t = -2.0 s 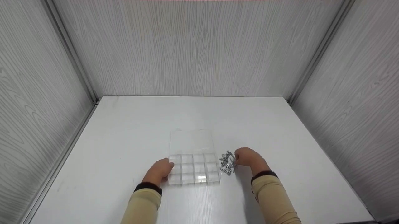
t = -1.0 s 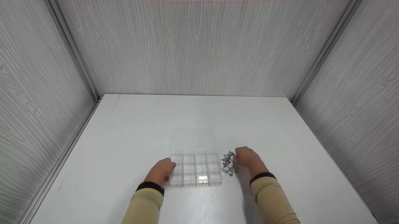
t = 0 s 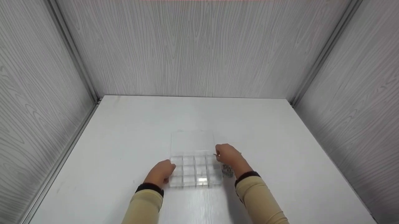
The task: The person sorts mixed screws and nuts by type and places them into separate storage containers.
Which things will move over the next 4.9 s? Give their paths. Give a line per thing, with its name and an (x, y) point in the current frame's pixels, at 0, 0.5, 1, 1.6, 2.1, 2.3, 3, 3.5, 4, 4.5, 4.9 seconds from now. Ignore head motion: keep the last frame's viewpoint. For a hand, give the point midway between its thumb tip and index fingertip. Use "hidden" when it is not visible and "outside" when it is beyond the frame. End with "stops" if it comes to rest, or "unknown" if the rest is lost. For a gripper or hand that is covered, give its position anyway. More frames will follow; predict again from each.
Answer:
short silver screw: hidden hidden hidden (226, 159) (225, 155) (223, 154) (214, 156) hidden hidden hidden hidden
right hand: (215, 153) (215, 154) (224, 156) (226, 160) (224, 155) (222, 154) (213, 155) (218, 153) (223, 160) stops

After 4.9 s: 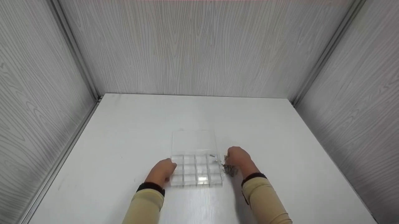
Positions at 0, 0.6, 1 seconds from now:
short silver screw: (226, 157) (213, 153) (205, 154)
right hand: (226, 158) (213, 152) (205, 152)

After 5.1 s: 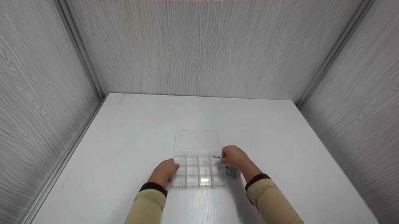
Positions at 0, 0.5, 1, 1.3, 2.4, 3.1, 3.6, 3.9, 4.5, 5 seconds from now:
medium silver screw: (219, 157) (216, 163) (217, 169) stops
medium silver screw: hidden hidden hidden hidden (237, 159) (235, 156) (222, 157) (218, 160) (216, 163) (216, 166)
right hand: (220, 157) (217, 162) (218, 162) (220, 158) (236, 162) (234, 160) (222, 157) (218, 159) (215, 163) (219, 160)

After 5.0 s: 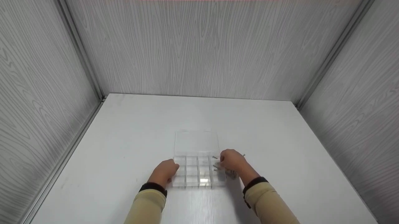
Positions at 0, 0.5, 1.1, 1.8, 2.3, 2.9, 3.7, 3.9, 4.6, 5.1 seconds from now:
long silver screw: (243, 156) (243, 156) (243, 156) (243, 158) (240, 158) (223, 159) (216, 165) stops
right hand: (219, 160) (232, 152) (242, 154) (243, 159) (238, 157) (224, 157) (216, 162) (217, 161) (232, 151) (238, 155)

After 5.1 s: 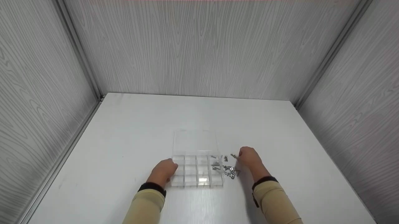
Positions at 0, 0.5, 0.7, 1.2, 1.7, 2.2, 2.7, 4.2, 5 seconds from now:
long silver screw: (238, 159) (238, 159) (238, 160) (229, 158) (218, 161) (218, 164) stops
right hand: (237, 155) (237, 158) (237, 159) (228, 157) (219, 160) (217, 163) (220, 158) (224, 157) (223, 152)

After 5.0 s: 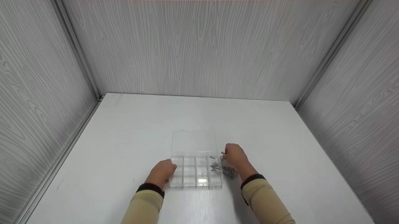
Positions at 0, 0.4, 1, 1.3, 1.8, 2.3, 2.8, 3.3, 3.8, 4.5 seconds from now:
short silver screw: (223, 153) (215, 155) (215, 159) stops
silver hex nut: hidden hidden hidden hidden (229, 168) (229, 168) (226, 162) (211, 163) (207, 165) (203, 169)
right hand: (223, 153) (215, 154) (216, 154) (222, 156) (228, 166) (227, 167) (225, 158) (210, 158) (205, 160) (219, 155)

